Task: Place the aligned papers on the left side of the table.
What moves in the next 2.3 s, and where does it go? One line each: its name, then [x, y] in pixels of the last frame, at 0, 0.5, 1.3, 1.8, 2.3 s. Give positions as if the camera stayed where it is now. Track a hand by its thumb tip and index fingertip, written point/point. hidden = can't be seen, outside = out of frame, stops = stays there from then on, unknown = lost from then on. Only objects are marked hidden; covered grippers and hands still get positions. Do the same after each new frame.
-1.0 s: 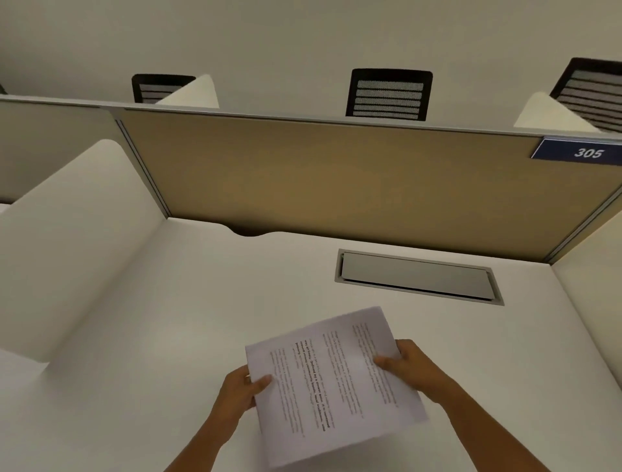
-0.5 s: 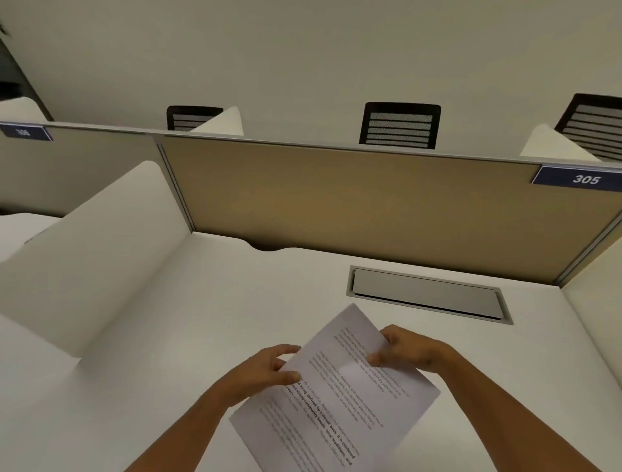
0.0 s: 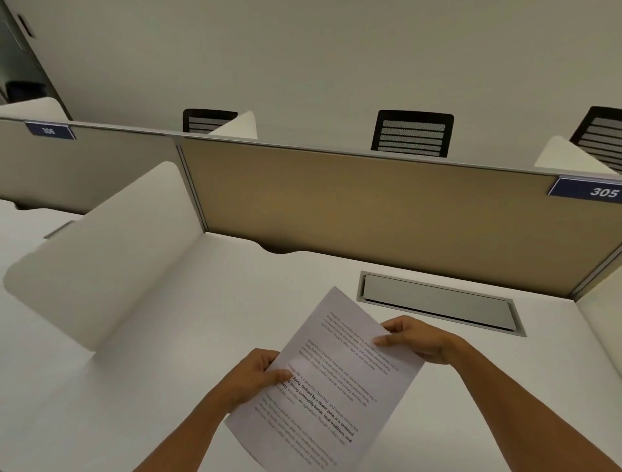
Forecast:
stack of printed white papers: [326, 387] [280, 339] [220, 302] [207, 280] [208, 267]
left hand: [296, 371]/[299, 366] [249, 338]/[254, 338] [186, 308]/[184, 312] [172, 295]/[172, 295] [175, 283]/[172, 282]
right hand: [373, 339]/[365, 341] [324, 341]/[318, 340] [244, 331]/[240, 326] [226, 303]/[223, 297] [221, 291]/[218, 286]

